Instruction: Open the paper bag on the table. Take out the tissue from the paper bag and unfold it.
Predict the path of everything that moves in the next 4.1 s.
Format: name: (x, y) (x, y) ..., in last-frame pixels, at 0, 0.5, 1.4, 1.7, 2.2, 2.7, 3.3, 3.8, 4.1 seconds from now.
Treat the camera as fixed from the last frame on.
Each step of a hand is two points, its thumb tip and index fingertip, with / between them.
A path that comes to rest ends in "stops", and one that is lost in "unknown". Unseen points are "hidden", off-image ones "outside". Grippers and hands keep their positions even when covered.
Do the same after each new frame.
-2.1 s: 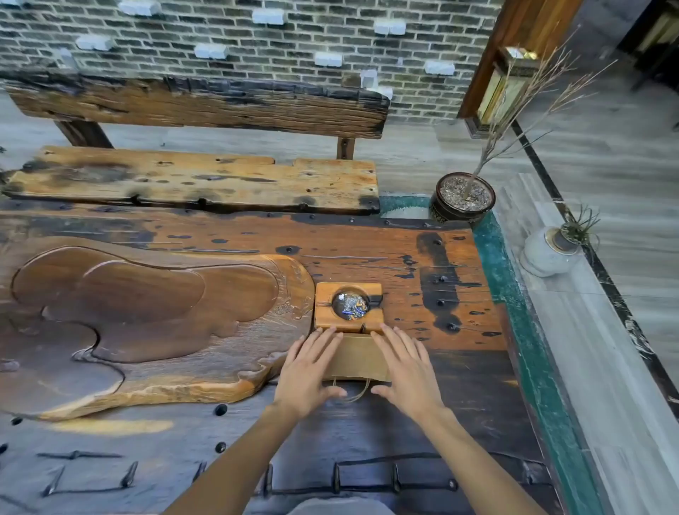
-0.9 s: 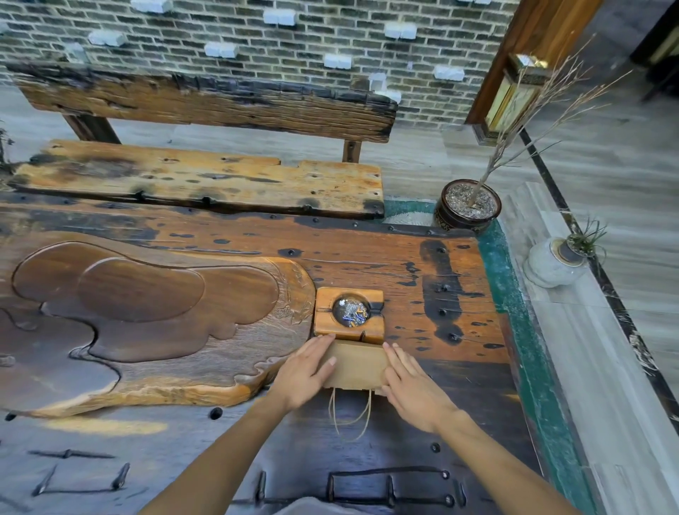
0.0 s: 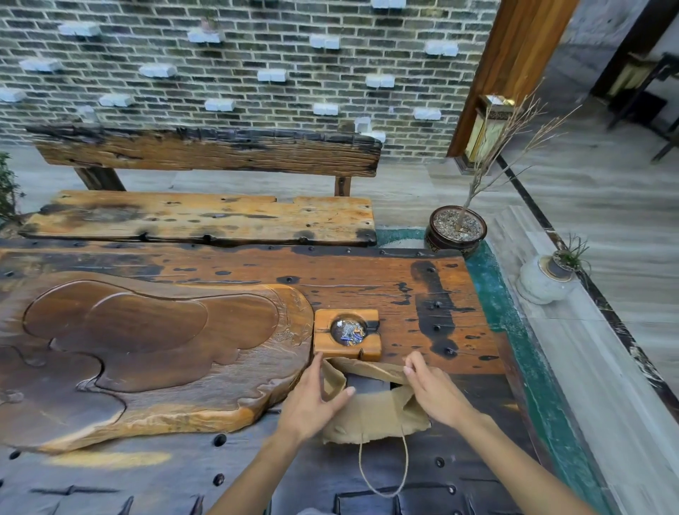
brown paper bag: (369, 402) (373, 426) (376, 437) (370, 442) (370, 442) (377, 430) (373, 419) (377, 419) (380, 418)
white tissue: (367, 384) (367, 384) (367, 384) (367, 384) (367, 384) (367, 384) (364, 434) (369, 439) (371, 435)
left hand: (354, 389)/(319, 350) (330, 384)/(321, 368) (328, 400)/(319, 377) (325, 403)/(326, 377) (320, 405)/(322, 380) (328, 404)/(333, 377) (330, 401)/(332, 374) (331, 404)/(333, 376) (331, 404)/(334, 381)
right hand: (407, 368)/(413, 377) (408, 378)/(414, 388) (412, 445)/(402, 444) (374, 427)/(363, 413) (370, 457)/(366, 407) (396, 478)/(368, 408) (380, 452)/(386, 411) (393, 441)/(396, 435) (394, 438)/(398, 435)

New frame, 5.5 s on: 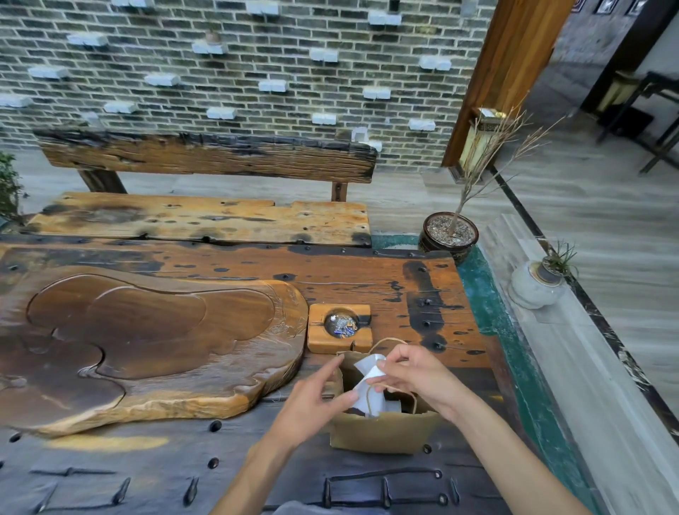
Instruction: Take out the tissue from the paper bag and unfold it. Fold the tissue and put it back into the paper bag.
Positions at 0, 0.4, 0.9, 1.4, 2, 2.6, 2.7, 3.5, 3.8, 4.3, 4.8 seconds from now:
brown paper bag: (382, 412) (370, 399) stops
white tissue: (369, 385) (364, 364) (364, 370) (353, 321) (361, 299) (353, 298) (348, 290) (357, 285) (362, 280) (370, 289) (363, 279)
left hand: (358, 394)/(343, 353) (377, 398)/(366, 344) (353, 363)/(363, 371) (348, 301)/(354, 298) (350, 280)/(357, 274) (336, 268)/(341, 267) (330, 264)/(338, 264) (323, 270)/(335, 261) (323, 274)/(341, 265) (316, 277)/(337, 278) (344, 269)/(341, 256)
right hand: (376, 364)/(383, 369) (379, 346)/(386, 352) (384, 345)/(392, 353) (418, 288)/(411, 274) (385, 267)/(375, 265) (369, 275)/(366, 264) (378, 273)/(371, 264) (397, 276)/(385, 263) (401, 277)/(385, 265) (413, 272)/(389, 276) (383, 259)/(373, 270)

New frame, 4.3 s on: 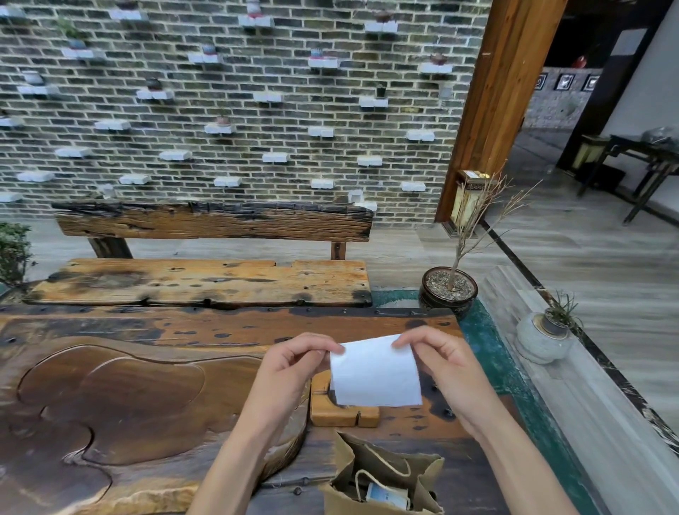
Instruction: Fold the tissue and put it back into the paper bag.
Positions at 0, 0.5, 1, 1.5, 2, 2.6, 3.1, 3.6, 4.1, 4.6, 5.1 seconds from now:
brown paper bag: (383, 483) (383, 483) (383, 483) (383, 483) (383, 483) (383, 483) (383, 483) (383, 483) (383, 483) (382, 495) (371, 489)
white tissue: (376, 372) (368, 364) (366, 358) (364, 352) (361, 371) (356, 344) (362, 357) (369, 371) (415, 409) (447, 480) (425, 496)
left hand: (321, 353)/(342, 355) (348, 346)/(345, 333) (347, 327)/(359, 337) (340, 318)/(349, 331) (363, 321)/(363, 337) (335, 309)/(342, 320) (344, 316)/(348, 328) (354, 332)/(359, 342) (339, 390)/(345, 411) (352, 452)/(362, 457) (356, 473)/(335, 469)
right hand: (416, 344)/(393, 351) (386, 334)/(376, 345) (385, 322)/(379, 348) (388, 315)/(379, 345) (368, 331)/(361, 341) (378, 325)/(367, 340) (380, 318)/(373, 342) (374, 350)/(358, 355) (424, 387)/(411, 390) (451, 450)/(440, 461) (420, 465)/(421, 477)

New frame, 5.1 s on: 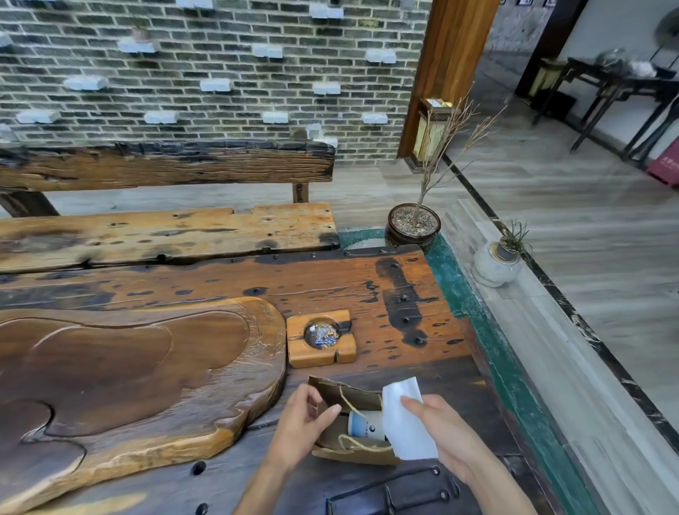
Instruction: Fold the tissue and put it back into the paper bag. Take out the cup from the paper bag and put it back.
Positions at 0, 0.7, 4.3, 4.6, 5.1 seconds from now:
brown paper bag: (356, 423) (347, 419) (349, 408) stops
white tissue: (407, 420) (362, 422) (325, 411) (332, 411) (333, 414)
left hand: (340, 410)/(320, 409) (316, 415)/(307, 408) (297, 420)/(308, 384) (303, 417)/(316, 383) (302, 414)/(315, 379)
right hand: (402, 395)/(402, 405) (368, 416)/(355, 412) (333, 414)/(325, 425) (338, 405)/(347, 430) (374, 449)/(372, 419)

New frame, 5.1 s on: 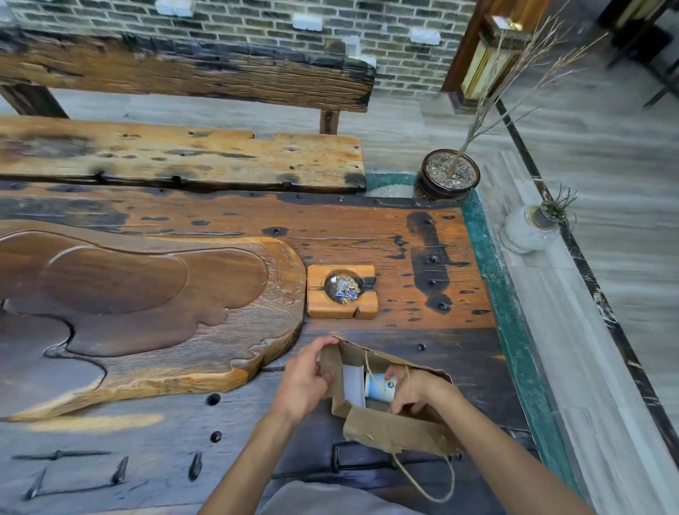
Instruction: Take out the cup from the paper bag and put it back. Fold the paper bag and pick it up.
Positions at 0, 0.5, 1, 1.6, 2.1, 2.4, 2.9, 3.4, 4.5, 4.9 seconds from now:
brown paper bag: (386, 398) (390, 390) (390, 390) (388, 390) (392, 390) (391, 390) (394, 391) (403, 381) (402, 381) (393, 393)
blue and white paper cup: (381, 388) (378, 387) (381, 387) (380, 382) (380, 386) (388, 386) (393, 390) (399, 390) stops
left hand: (322, 375)/(340, 344) (325, 377)/(344, 342) (325, 373)/(341, 339) (321, 375)/(339, 340) (322, 375)/(341, 340) (321, 376)/(341, 340) (328, 373)/(342, 338) (350, 374)/(360, 328) (339, 330)/(359, 361) (352, 367)/(355, 368)
right hand: (390, 414)/(388, 381) (382, 408)/(393, 380) (395, 391)/(396, 403) (382, 373)/(393, 384) (400, 392)/(397, 381) (404, 395)/(405, 389) (399, 390)/(406, 387) (393, 375)/(414, 399) (450, 338)/(440, 359) (432, 373)/(427, 377)

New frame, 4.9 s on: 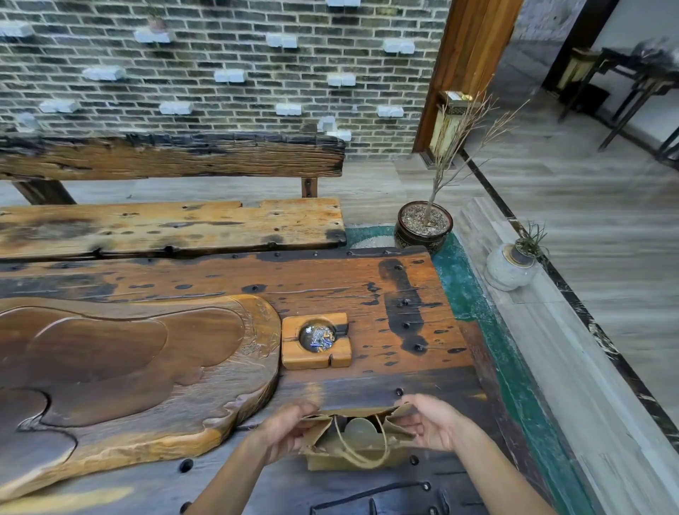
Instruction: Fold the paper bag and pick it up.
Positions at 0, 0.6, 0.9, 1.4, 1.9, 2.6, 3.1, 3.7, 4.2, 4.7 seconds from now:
brown paper bag: (359, 439) (353, 442) (348, 441) (351, 435) (349, 431) (348, 322) (367, 211) (235, 207) hidden hidden
left hand: (318, 415)/(322, 415) (324, 438)/(327, 423) (340, 436)/(346, 429) (323, 435)/(325, 432) (310, 430)/(307, 432) (297, 297)/(278, 312) (271, 154)/(271, 168) (9, 138)/outside unknown
right hand: (395, 413)/(391, 418) (379, 435)/(378, 422) (343, 429)/(345, 421) (377, 434)/(382, 431) (386, 421)/(392, 422) (399, 300)/(404, 293) (454, 154)/(477, 142) (340, 85)/(348, 62) unknown

